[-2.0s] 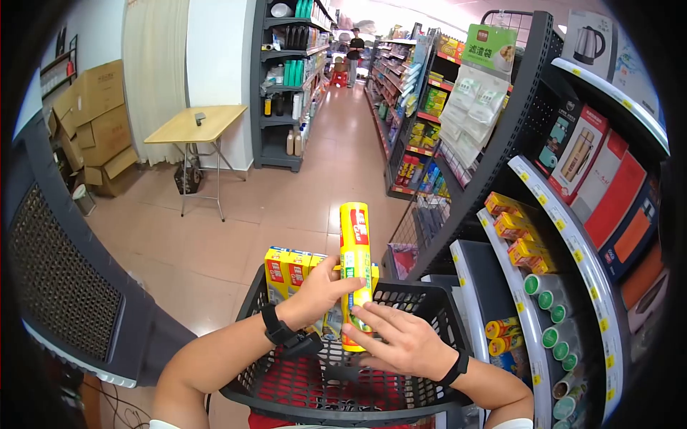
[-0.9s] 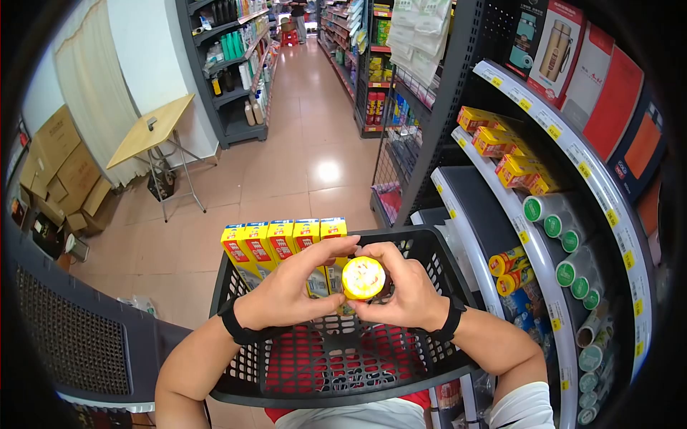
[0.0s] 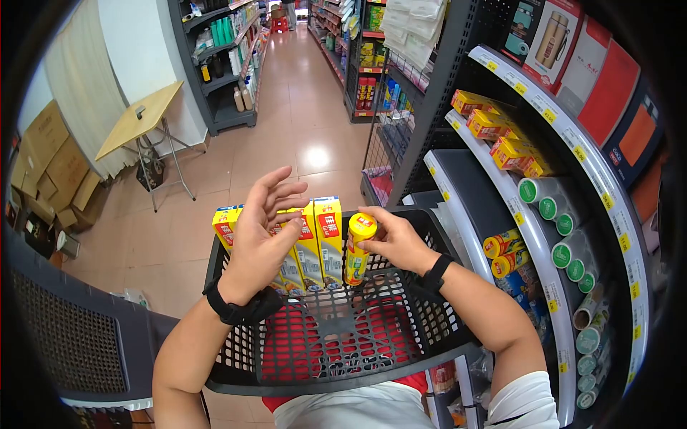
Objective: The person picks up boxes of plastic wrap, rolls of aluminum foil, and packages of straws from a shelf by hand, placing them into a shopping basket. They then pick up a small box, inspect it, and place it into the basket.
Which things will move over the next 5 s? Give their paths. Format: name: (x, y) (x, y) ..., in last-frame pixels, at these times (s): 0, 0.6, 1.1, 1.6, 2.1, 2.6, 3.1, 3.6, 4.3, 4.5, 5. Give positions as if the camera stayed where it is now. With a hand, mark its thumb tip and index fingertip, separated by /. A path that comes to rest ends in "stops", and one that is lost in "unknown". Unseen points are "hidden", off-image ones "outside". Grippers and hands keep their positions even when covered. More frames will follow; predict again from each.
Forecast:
yellow wrapped roll: (502, 243) (502, 243) (502, 243) (497, 243) (444, 211) (301, 221) (370, 250) (387, 242) (379, 249) stops
left hand: (298, 219)/(289, 170) (298, 219)/(290, 171) (296, 221)/(287, 171) (293, 223)/(286, 173) (304, 215)/(300, 184) (329, 250)/(321, 207) (352, 292)/(357, 244) (324, 240)/(319, 199) stops
right hand: (365, 246)/(362, 212) (364, 242)/(362, 212) (423, 220)/(427, 205) (489, 255)/(494, 235) (434, 273)/(434, 230) (350, 261)/(363, 184) (363, 274)/(368, 220) (387, 240)/(395, 211) (375, 248)/(390, 213) (376, 241)/(394, 216) (377, 239)/(389, 212)

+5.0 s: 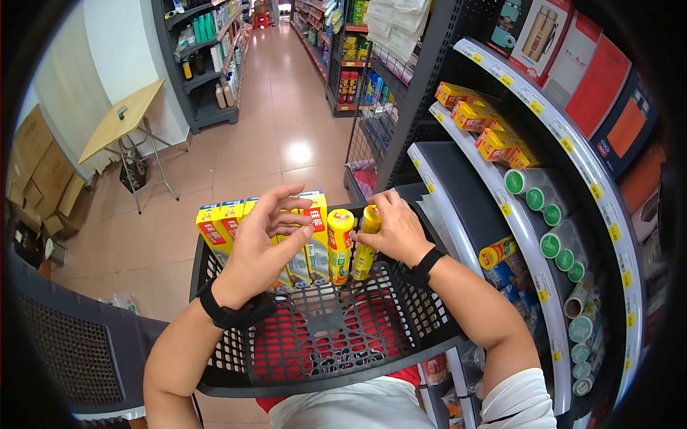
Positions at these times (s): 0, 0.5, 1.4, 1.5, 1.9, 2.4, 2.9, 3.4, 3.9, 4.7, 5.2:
yellow wrapped roll: (497, 253) (497, 253) (497, 253) (497, 253) (489, 251) (381, 221) (270, 233) (342, 236) (344, 250) (386, 236) (385, 240)
left hand: (308, 233)/(303, 189) (306, 231)/(302, 188) (299, 228)/(292, 182) (301, 229)/(295, 183) (297, 230)/(293, 185) (303, 221)/(310, 199) (256, 183)/(296, 198) (342, 285)/(339, 230) (337, 288)/(342, 236) (304, 234)/(296, 184) (304, 233)/(294, 184)
right hand: (363, 233)/(374, 204) (367, 235)/(366, 211) (474, 243)/(484, 221) (475, 263)/(488, 230) (489, 255)/(493, 238) (416, 290)/(410, 241) (366, 186)/(353, 175) (348, 270)/(349, 206) (346, 280)/(336, 228) (394, 223)/(398, 199) (396, 225)/(399, 208)

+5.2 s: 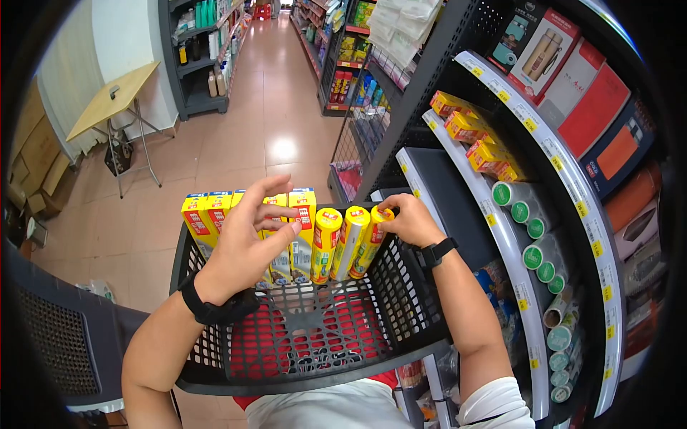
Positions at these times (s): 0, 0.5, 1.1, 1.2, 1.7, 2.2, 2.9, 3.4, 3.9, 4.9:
right hand: (382, 227)/(386, 211) (383, 225)/(383, 210) (389, 189)/(395, 185) (405, 187)/(408, 181) (477, 312)/(487, 301) (478, 297)/(495, 271) (481, 295)/(488, 274) (483, 319)/(512, 299) (490, 325)/(514, 315) (515, 357)/(522, 351)

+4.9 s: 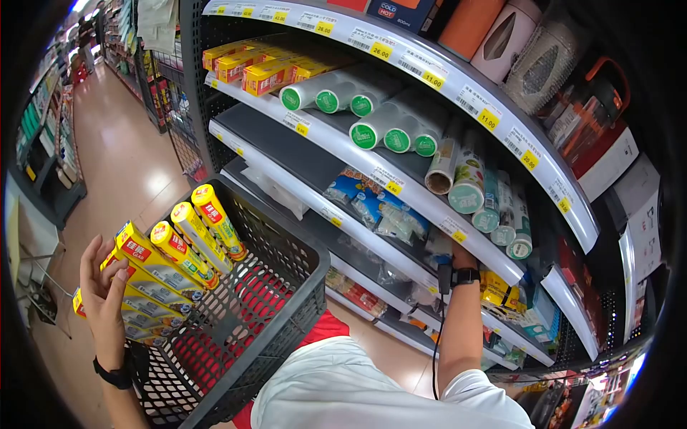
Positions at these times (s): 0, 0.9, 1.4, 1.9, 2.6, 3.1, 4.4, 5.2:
bunch of straw packets: (440, 246) hidden hidden (434, 256) (160, 249) (146, 275) (147, 267) (149, 262)
left hand: (118, 272)/(100, 237) (126, 277)/(104, 240) (125, 277)/(103, 239) (128, 277)/(106, 239) (103, 262)/(131, 242) (114, 262)/(123, 245) (96, 254)/(109, 242) (116, 265)/(118, 246)
right hand: (449, 236)/(454, 227) (371, 194)/(370, 179) (413, 206)/(403, 200) (448, 238)/(435, 238) (160, 284)/(149, 227) (148, 278)/(143, 249) (152, 272)/(143, 250) (164, 236)/(155, 225)

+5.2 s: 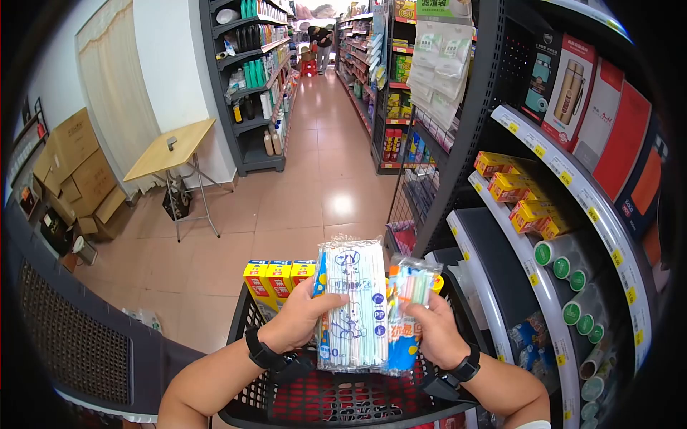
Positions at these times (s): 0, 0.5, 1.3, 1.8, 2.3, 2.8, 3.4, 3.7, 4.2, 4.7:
bunch of straw packets: (367, 309) (350, 301) (376, 321) (377, 323) (374, 337) (365, 349) (303, 392) (290, 390) (297, 384) (297, 384)
left hand: (348, 298)/(353, 281) (348, 295)/(348, 277) (369, 321)/(372, 301) (364, 318)/(371, 300) (361, 308)/(370, 297) (316, 262)/(326, 250) (286, 252)/(307, 237) (297, 258)/(313, 243) (323, 275)/(337, 261) (330, 282)/(343, 270)
right hand: (404, 306)/(397, 289) (472, 276)/(460, 261) (395, 312)/(393, 286) (395, 309)/(388, 289) (378, 330)/(368, 311) (368, 348)/(357, 329) (288, 359)/(286, 359) (312, 375)/(318, 366) (510, 383)/(519, 369) (552, 365)/(564, 358)

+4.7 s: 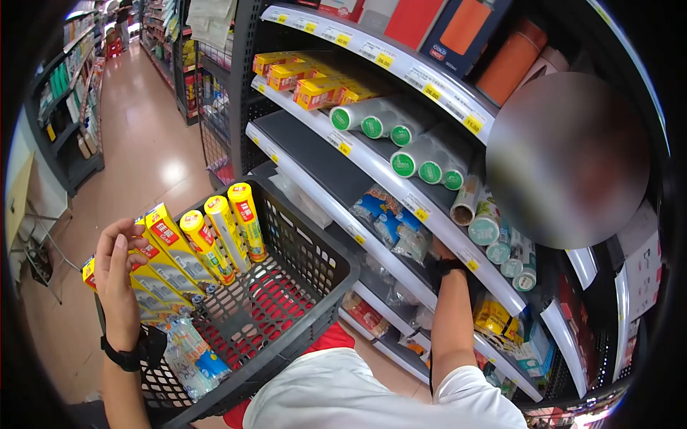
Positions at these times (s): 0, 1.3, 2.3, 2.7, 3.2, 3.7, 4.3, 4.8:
bunch of straw packets: hidden (424, 240) (429, 265) (380, 299) (166, 211) (155, 224) (170, 207) (160, 215)
left hand: (120, 237)/(132, 221) (125, 234)/(136, 224) (132, 240)/(144, 229) (134, 241)/(145, 229) (122, 234)/(160, 226) (135, 233)/(152, 222) (157, 255)/(168, 231) (152, 249)/(159, 228)
right hand: (427, 228)/(438, 218) (418, 232)/(426, 222) (431, 264)/(437, 250) (383, 332)/(390, 278) (182, 252)/(172, 187) (166, 259)/(158, 216) (180, 202)/(173, 190) (179, 215)/(171, 204)

